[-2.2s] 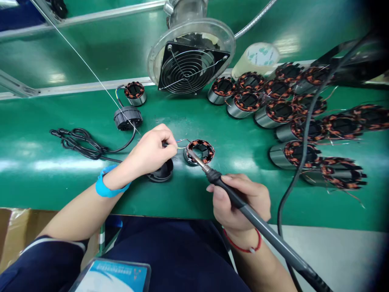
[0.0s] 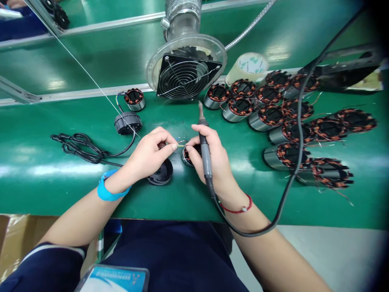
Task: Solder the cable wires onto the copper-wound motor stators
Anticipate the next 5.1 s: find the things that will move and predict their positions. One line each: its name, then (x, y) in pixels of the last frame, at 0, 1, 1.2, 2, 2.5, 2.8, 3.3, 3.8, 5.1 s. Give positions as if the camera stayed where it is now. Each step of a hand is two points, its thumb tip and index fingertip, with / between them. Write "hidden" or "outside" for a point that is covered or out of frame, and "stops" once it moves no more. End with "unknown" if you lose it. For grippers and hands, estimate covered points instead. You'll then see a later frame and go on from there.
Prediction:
soldering iron: (205, 154) (212, 155) (208, 162) (223, 166) (245, 214) (242, 212) (242, 212) (239, 198) (236, 172)
copper-wound stator: (191, 154) (194, 155) (190, 155) (196, 151) stops
black cable with two end caps: (111, 156) (109, 157) (109, 156) (111, 156) (115, 156) (117, 155) (118, 156) stops
left hand: (175, 145)/(174, 151) (177, 148)/(180, 155) (177, 145)/(177, 151) (176, 150)/(177, 157) (177, 152)/(178, 158) (177, 151)/(179, 159) (178, 149)/(179, 157) (179, 150)/(179, 157) (178, 148)/(178, 151)
right hand: (190, 148)/(191, 129) (189, 151)/(198, 129) (194, 154)/(192, 135) (206, 156)/(210, 134) (211, 193)/(221, 184) (210, 192)/(217, 182) (210, 191)/(217, 182) (209, 183)/(219, 167) (213, 157)/(215, 136)

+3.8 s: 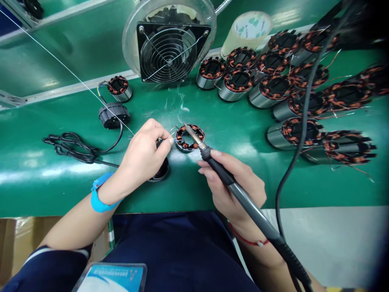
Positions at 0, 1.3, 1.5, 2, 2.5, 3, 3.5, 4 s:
soldering iron: (234, 187) (229, 158) (242, 192) (232, 197) (230, 195) (233, 181) (210, 139) (205, 144)
left hand: (169, 140)/(169, 148) (168, 138)/(168, 141) (167, 140)/(169, 145) (169, 139)/(169, 145) (170, 138)/(170, 145) (170, 137)/(170, 143) (170, 137)/(171, 143) (165, 142)/(164, 133)
right hand: (202, 173)/(210, 154) (203, 143)/(203, 119) (211, 171)/(213, 159) (203, 180)/(204, 169) (201, 180)/(204, 167) (202, 169)/(212, 148) (185, 138)/(187, 110) (186, 142)/(185, 116)

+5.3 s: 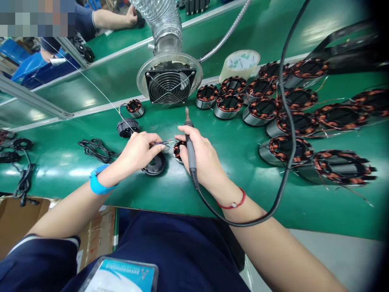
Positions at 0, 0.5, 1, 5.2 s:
copper-wound stator: (180, 151) (180, 150) (179, 150) (73, 97)
black cable with two end caps: (113, 155) (118, 156) (118, 153) (56, 94)
black cable with two end caps: (22, 166) (22, 166) (22, 166) (76, 167)
left hand: (164, 147)/(162, 150) (171, 144)/(169, 150) (177, 139)/(173, 145) (82, 172)/(82, 169)

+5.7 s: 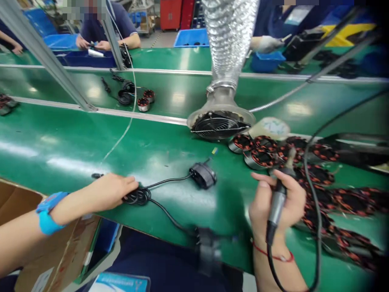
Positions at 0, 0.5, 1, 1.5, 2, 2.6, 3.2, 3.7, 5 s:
soldering iron: (278, 201) (280, 200) (260, 197) (265, 169) (249, 180) (231, 193) (237, 194) (242, 195) (235, 207)
copper-wound stator: (258, 158) (258, 158) (258, 158) (256, 156) (228, 179) (212, 186) (220, 185) (225, 183) (238, 181)
black cable with two end caps: (155, 195) (167, 193) (185, 189) (182, 194) (182, 194) (182, 194) (182, 194) (182, 194) (175, 198)
right hand: (263, 182)/(273, 171) (264, 182)/(271, 170) (235, 185)/(248, 177) (270, 166)/(260, 158) (243, 185)/(235, 163) (211, 195)/(218, 176) (216, 192)/(226, 174) (217, 190)/(232, 171) (218, 196)/(226, 182)

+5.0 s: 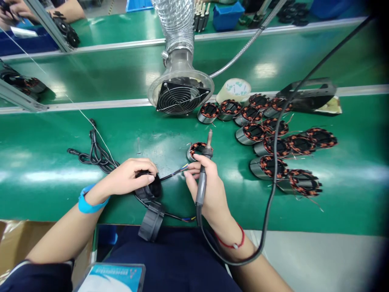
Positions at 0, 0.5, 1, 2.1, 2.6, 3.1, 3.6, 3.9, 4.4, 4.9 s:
soldering iron: (202, 178) (206, 178) (229, 188) (216, 177) (218, 177) (247, 170) (247, 180) (245, 178) (245, 177) (240, 170)
black cable with two end caps: (146, 187) (150, 188) hidden (153, 186) (152, 183) (152, 175) (155, 175) stops
left hand: (155, 177)/(156, 179) (167, 162)/(166, 165) unknown
right hand: (188, 172)/(192, 157) (192, 172)/(198, 156) (209, 177)/(219, 162) (189, 172)/(203, 154) (193, 169)/(205, 157) (222, 159)/(224, 144) (222, 168)/(221, 159) (221, 168)/(219, 160) (224, 169)/(220, 159) (220, 161)/(223, 144)

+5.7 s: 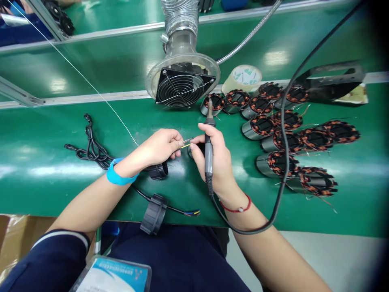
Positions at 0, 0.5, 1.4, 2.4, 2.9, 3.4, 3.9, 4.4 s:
soldering iron: (208, 150) (216, 152) (253, 188) (251, 195) (250, 195) (252, 195) (248, 186) (214, 153)
copper-wound stator: (196, 149) (199, 150) (204, 149) (204, 149) (204, 149) (204, 149) (204, 149) (199, 150)
right hand: (192, 147)/(197, 127) (192, 146)/(204, 123) (225, 173)/(232, 158) (225, 182)/(226, 170) (223, 182)/(225, 170) (226, 182)/(228, 169) (222, 174)/(232, 157) (198, 148)/(194, 130)

